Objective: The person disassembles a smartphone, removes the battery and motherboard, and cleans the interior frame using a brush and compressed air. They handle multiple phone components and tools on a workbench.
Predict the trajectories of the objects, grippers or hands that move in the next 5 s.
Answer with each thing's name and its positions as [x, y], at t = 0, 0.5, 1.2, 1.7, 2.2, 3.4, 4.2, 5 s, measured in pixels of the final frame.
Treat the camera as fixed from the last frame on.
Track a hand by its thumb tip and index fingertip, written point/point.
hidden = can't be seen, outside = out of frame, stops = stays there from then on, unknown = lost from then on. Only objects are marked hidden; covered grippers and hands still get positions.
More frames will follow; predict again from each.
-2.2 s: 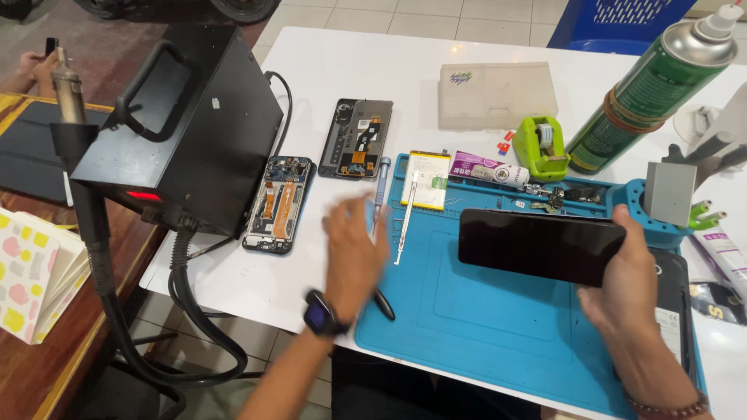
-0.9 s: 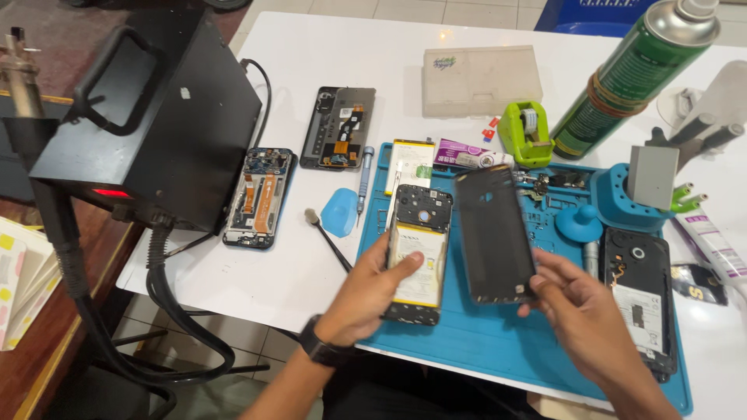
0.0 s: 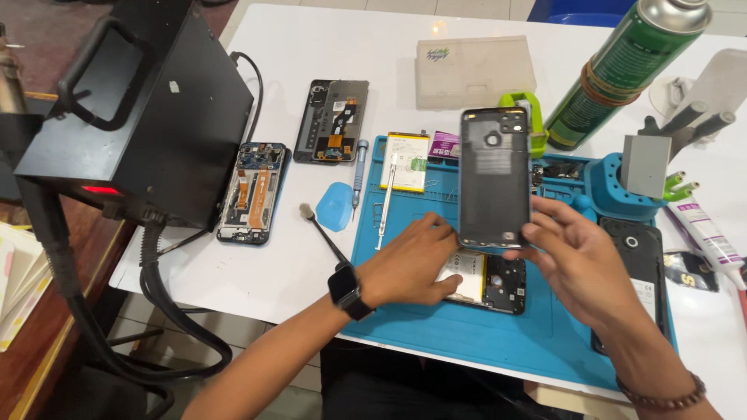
opened smartphone with yellow-edged battery: [469, 279] [456, 279] [456, 279] [451, 275] [435, 265] [438, 261] [436, 255] [439, 255]
dark phone back cover: [495, 177] [427, 176] [407, 174] stops
blue-grey precision screwdriver: [358, 174] [358, 174] [360, 172] [387, 172] [456, 193] [470, 215] [470, 203] [460, 189]
left hand: [455, 284]/[462, 247] [389, 218]/[374, 221] [365, 186]/[350, 194] [375, 189]/[386, 191] [459, 227]/[453, 155] [470, 241]/[484, 194] [474, 215]/[483, 193] [467, 218]/[458, 161]
right hand: [533, 227]/[522, 203] [454, 212]/[451, 194] [430, 231]/[436, 202] [477, 320]/[466, 244] [468, 309]/[468, 229] [465, 304]/[467, 238] [469, 300]/[467, 230] [479, 250]/[476, 236]

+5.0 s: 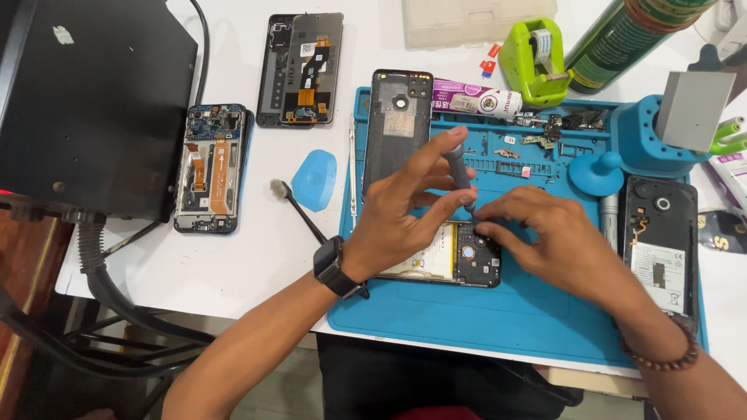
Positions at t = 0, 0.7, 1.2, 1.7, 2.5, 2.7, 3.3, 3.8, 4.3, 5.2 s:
blue-grey precision screwdriver: [460, 173] [505, 204] [511, 186] [484, 178] [485, 180] [489, 183] [514, 194] [509, 194] [489, 179] [514, 226]
left hand: [469, 204]/[457, 132] [496, 229]/[523, 181] [496, 201]/[522, 177] [487, 205]/[496, 142] [489, 202]/[489, 140] [493, 205]/[501, 145] [503, 210]/[532, 183] [501, 201]/[528, 176] [491, 203]/[491, 133] [504, 249]/[539, 200]
right hand: [483, 237]/[480, 218] [484, 255]/[498, 231] [484, 266]/[482, 202] [485, 263]/[489, 217] [509, 228]/[503, 217] [510, 224]/[505, 211] [511, 245]/[506, 203] [487, 292]/[495, 214] [497, 245]/[494, 214] [506, 271]/[503, 232]

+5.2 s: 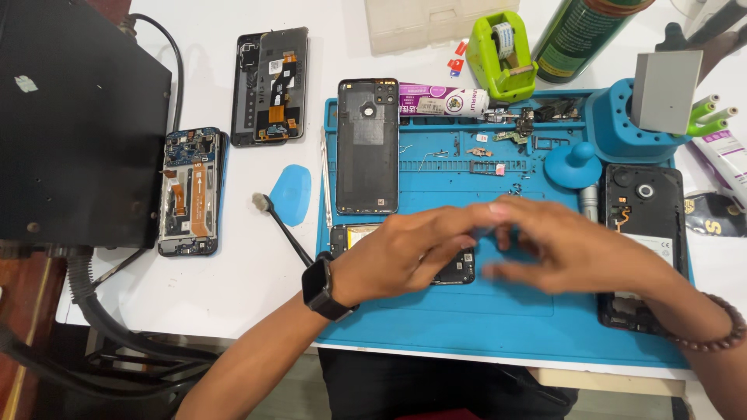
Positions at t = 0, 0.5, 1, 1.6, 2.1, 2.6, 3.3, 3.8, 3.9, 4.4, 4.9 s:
blue-grey precision screwdriver: [480, 229] [476, 228] [473, 218] [451, 201] [456, 210] [466, 224] [457, 213] [455, 208] [458, 214] [471, 233] [475, 237]
left hand: [475, 252]/[498, 202] [472, 237]/[488, 210] [468, 240]/[479, 188] [456, 226]/[458, 168] [454, 230]/[464, 182] [463, 248]/[481, 222] [463, 241]/[466, 179] [461, 240]/[459, 169] [463, 247]/[465, 178] [467, 263]/[482, 221] [459, 262]/[488, 221]
right hand: [489, 272]/[485, 232] [467, 295]/[464, 224] [470, 284]/[468, 216] [490, 226]/[481, 204] [484, 242]/[472, 210] [474, 291]/[462, 226] [469, 280]/[467, 226] [493, 232]/[477, 210] [490, 231]/[476, 199] [472, 297]/[455, 216] [480, 277]/[464, 208]

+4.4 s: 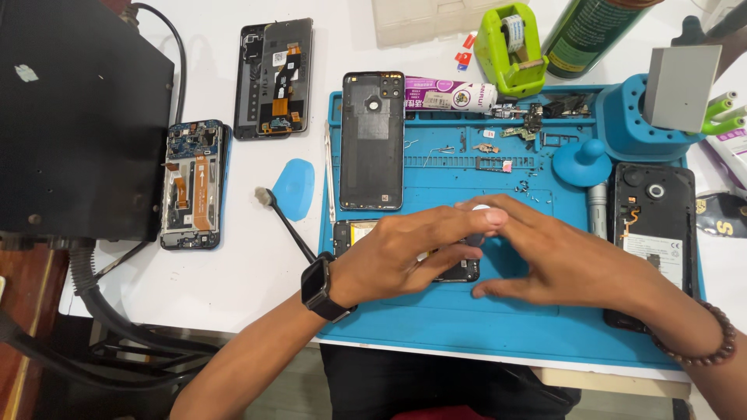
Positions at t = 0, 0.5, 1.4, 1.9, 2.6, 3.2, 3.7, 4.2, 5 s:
opened smartphone with yellow-edged battery: [407, 250] [407, 250] [407, 250] [407, 250] [411, 248] [413, 253] [407, 253] [407, 253] [399, 263]
blue-grey precision screwdriver: [476, 233] [480, 237] [472, 234] [475, 229] [462, 209] [419, 194] [413, 204] [440, 234] [433, 237]
left hand: [471, 264]/[488, 221] [463, 262]/[494, 222] [470, 246]/[484, 227] [473, 244]/[486, 222] [470, 242]/[461, 168] [442, 227]/[400, 145] [432, 236]/[403, 160] [439, 255]/[453, 199] [440, 247]/[445, 222]
right hand: [476, 298]/[459, 214] [484, 277]/[469, 206] [488, 207]/[491, 190] [496, 203]/[494, 186] [476, 271]/[476, 247] [473, 264]/[466, 232] [495, 218]/[483, 184] [463, 295]/[448, 229] [458, 298]/[448, 229]

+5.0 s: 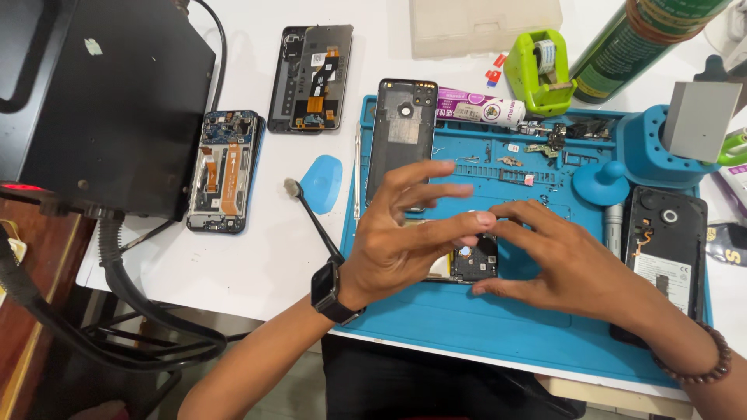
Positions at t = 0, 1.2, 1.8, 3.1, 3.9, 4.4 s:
blue-grey precision screwdriver: [470, 230] [461, 226] [470, 253] [437, 238] [451, 248] [473, 253]
left hand: [474, 241]/[485, 216] [464, 252]/[470, 195] [470, 277]/[481, 234] [453, 260]/[426, 206] [462, 271]/[454, 223] [456, 280]/[480, 244]
right hand: [481, 295]/[478, 228] [506, 238]/[497, 208] [490, 291]/[479, 251] [508, 251]/[495, 233] [490, 287]/[479, 257] [492, 287]/[483, 258]

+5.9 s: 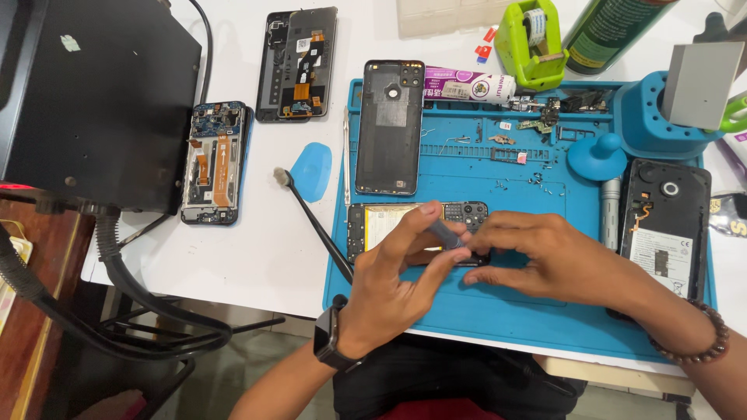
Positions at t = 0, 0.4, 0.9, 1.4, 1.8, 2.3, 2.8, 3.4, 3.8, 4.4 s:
blue-grey precision screwdriver: [446, 234] [466, 223] [485, 235] [498, 254] [497, 255] [485, 244] [480, 227] [513, 232] stops
left hand: [457, 258]/[433, 202] [476, 250]/[457, 189] [482, 264]/[488, 216] [505, 271]/[514, 245] [507, 271]/[515, 245] [489, 260]/[486, 224] [488, 244]/[489, 197] [497, 261]/[525, 224] [504, 251]/[529, 226] [503, 253]/[524, 230]
right hand: [475, 283]/[463, 252] [520, 214]/[497, 187] [507, 240]/[486, 210] [502, 275]/[484, 237] [495, 276]/[493, 249] [492, 271]/[480, 248] [506, 221]/[492, 188] [504, 274]/[475, 225] [494, 278]/[479, 221] [502, 266]/[500, 237]

